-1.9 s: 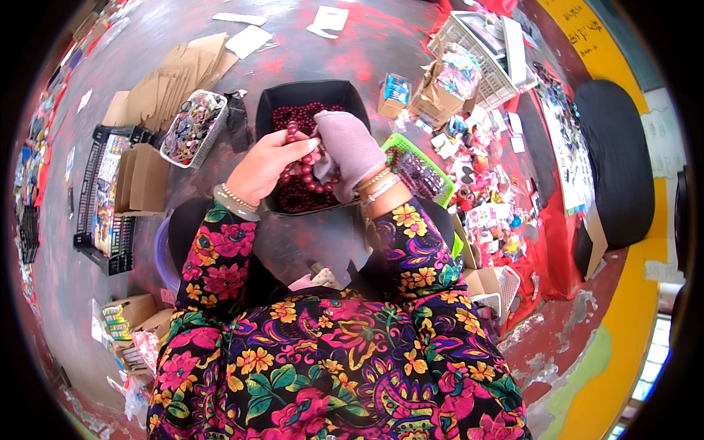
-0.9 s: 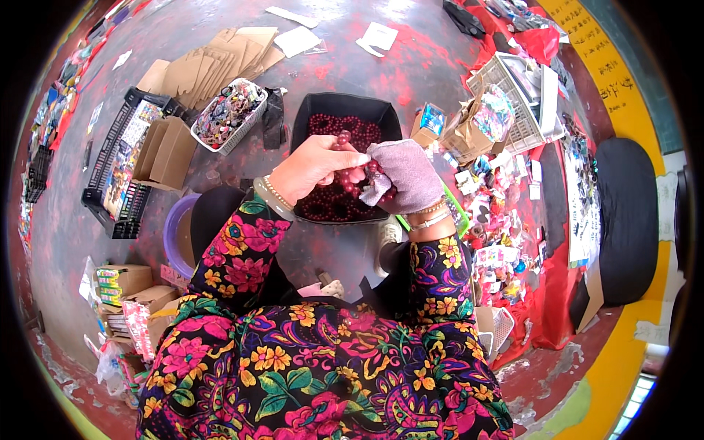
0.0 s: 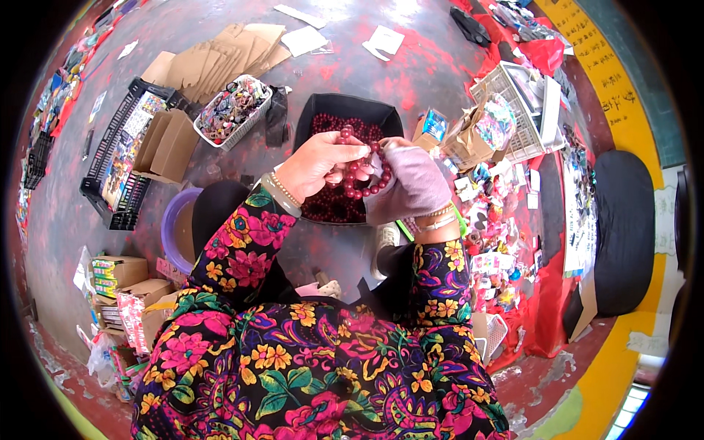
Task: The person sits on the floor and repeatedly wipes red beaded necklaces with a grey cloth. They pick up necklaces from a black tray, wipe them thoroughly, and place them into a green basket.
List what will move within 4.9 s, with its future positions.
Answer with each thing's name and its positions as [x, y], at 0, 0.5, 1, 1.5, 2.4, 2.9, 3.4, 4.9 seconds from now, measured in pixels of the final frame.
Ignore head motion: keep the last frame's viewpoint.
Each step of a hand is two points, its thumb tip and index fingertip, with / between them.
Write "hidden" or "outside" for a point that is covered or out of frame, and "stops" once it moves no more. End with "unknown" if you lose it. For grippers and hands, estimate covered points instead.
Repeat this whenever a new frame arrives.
red bead loop: [367, 174] [373, 171] [382, 181] [381, 183] [378, 187] [374, 179] [374, 168] [375, 183]
red bead loop: [349, 146] [352, 146] [363, 158] [363, 154] [362, 156] [356, 156] [348, 146] [358, 158]
left hand: [364, 147]/[367, 153] [363, 146]/[369, 154] [372, 164]/[377, 168] [373, 162]/[377, 165] [372, 156]/[374, 169] [369, 144]/[375, 163] [359, 135]/[371, 150] [370, 153]/[374, 164]

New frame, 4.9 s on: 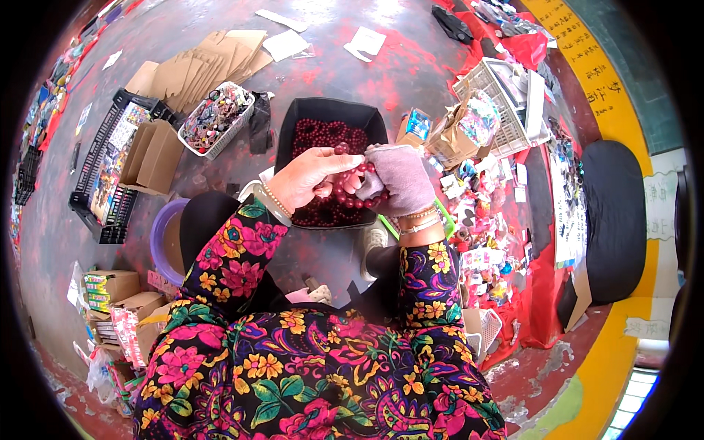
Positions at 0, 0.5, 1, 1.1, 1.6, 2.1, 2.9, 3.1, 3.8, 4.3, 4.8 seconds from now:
greyish-lilac cloth: [400, 177] [392, 179] [389, 178] [388, 180] [392, 178] [396, 181] [400, 178] [396, 184] [371, 198] [348, 184] [375, 170]
red bead loop: [359, 187] [359, 183] [353, 168] [348, 168] [358, 189] [360, 176] [369, 171] [361, 164] [350, 188] hidden hidden
red bead loop: [341, 163] [337, 155] [332, 161] [332, 162] [339, 161] [332, 158] [334, 161] [326, 153] [266, 142] [260, 149] [319, 176]
left hand: [352, 158]/[357, 168] [349, 150]/[357, 159] [345, 148]/[355, 160] [345, 148]/[357, 160] [357, 155]/[359, 167] [347, 145]/[353, 157] [349, 145]/[356, 159] [343, 138]/[350, 150] [267, 129]/[281, 125] [261, 136]/[278, 128] [321, 135]/[334, 174]
right hand: [370, 182]/[374, 168] [366, 182]/[368, 169] [354, 191]/[364, 177] [357, 191]/[367, 176] [359, 158]/[371, 164] [365, 170]/[367, 169] [374, 150]/[372, 153] [372, 170]/[371, 163] [359, 202]/[358, 188] [323, 192]/[336, 184] [389, 131]/[352, 131]

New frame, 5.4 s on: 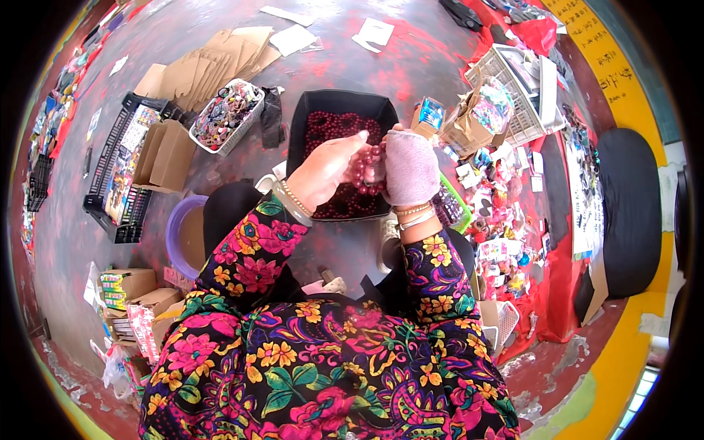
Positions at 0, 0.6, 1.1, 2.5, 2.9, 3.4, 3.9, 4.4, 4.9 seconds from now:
greyish-lilac cloth: [409, 168] [400, 175] [410, 172] [409, 167] [400, 172] [410, 168] [388, 175] [413, 164] [412, 164]
red bead loop: [367, 168] [362, 185] [370, 173] [372, 175] [366, 170] [368, 154] [361, 174] [383, 166] [375, 168]
left hand: [360, 132]/[374, 152] [364, 149]/[373, 152] [368, 150]/[370, 147] [366, 152]/[370, 152] [363, 144]/[367, 147] [356, 137]/[363, 137] [357, 134]/[366, 141] [377, 158]/[382, 154] [368, 154]/[371, 152]
right hand: [387, 152]/[390, 145] [367, 153]/[362, 151] [381, 182]/[382, 143] [378, 183]/[388, 151] [368, 171]/[367, 156] [412, 131]/[400, 136] [359, 160]/[354, 154] [397, 133]/[396, 134] [385, 153]/[383, 148]

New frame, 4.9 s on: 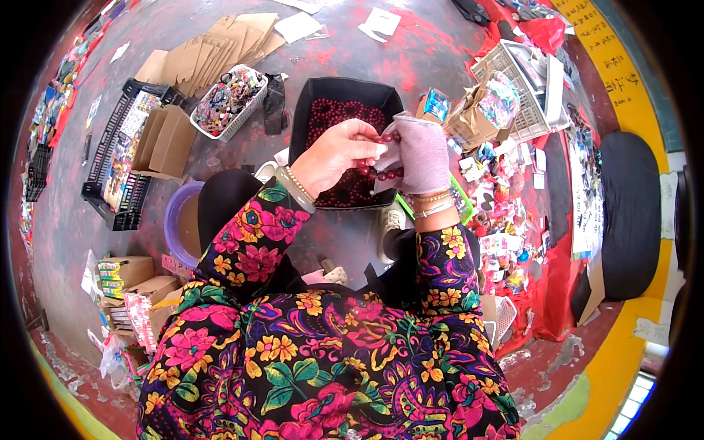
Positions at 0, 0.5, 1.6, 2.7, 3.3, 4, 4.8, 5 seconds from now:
right hand: [394, 143]/[391, 137] [392, 153]/[397, 134] [394, 145]/[390, 134] [396, 150]/[403, 135] [397, 154]/[394, 136] [383, 159]/[383, 141] [395, 168]/[396, 132] [386, 162]/[389, 132]

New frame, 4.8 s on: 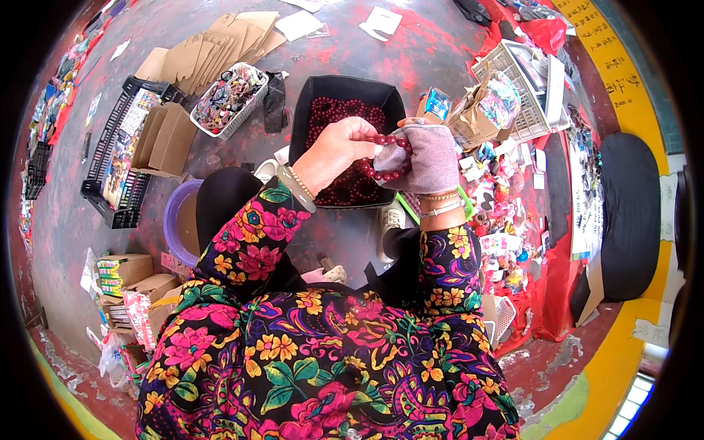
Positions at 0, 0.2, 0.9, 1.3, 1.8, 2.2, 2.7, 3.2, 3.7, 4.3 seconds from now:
greyish-lilac cloth: [429, 158] [421, 160] [447, 172] [441, 232] [423, 248] [419, 230] [325, 173] [314, 157] [354, 183] [366, 177]
red bead loop: [385, 157] [374, 157] [332, 130] [317, 158] [335, 142] hidden hidden hidden hidden hidden
bunch of red bead loops: hidden hidden hidden [414, 173] [414, 173] [414, 173] [414, 173] [400, 183] [397, 189] [446, 167]
left hand: [377, 148]/[379, 141] [377, 146]/[377, 139] [333, 122]/[332, 115] [319, 153]/[313, 150] [337, 136]/[332, 134] [383, 196]/[395, 195] [300, 114]/[304, 125] [308, 134]/[303, 141] [345, 174]/[340, 176] [370, 163]/[371, 174]
right hand: [393, 166]/[394, 131] [384, 161]/[387, 130] [422, 167]/[420, 153] [413, 240]/[413, 223] [386, 236]/[379, 230] [401, 200]/[405, 190] [448, 226]/[439, 222] [399, 185]/[408, 181] [398, 184]/[400, 185] [458, 156]/[452, 155]

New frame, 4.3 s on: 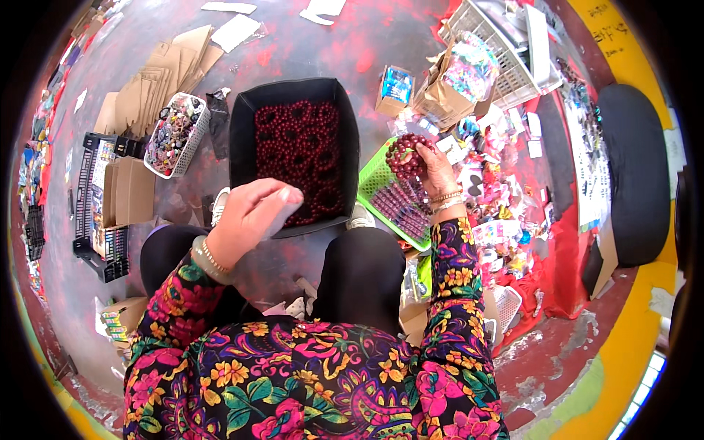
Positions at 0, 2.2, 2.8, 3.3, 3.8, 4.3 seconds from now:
greyish-lilac cloth: [284, 207] [295, 165] [370, 178] [358, 167] [355, 155] [352, 175]
bunch of red bead loops: [408, 157] [270, 137] [272, 134] [273, 146] [287, 161] [295, 166]
left hand: [282, 192]/[292, 200] [259, 126]/[279, 134] [271, 136]/[282, 137] [268, 149]/[284, 137] [276, 145]/[283, 147] [289, 151]/[302, 158]
right hand: [420, 143]/[414, 143] [334, 117]/[328, 111] [410, 159]/[401, 132] [334, 153]/[328, 125] [321, 150]/[315, 126] [319, 162]/[317, 148]

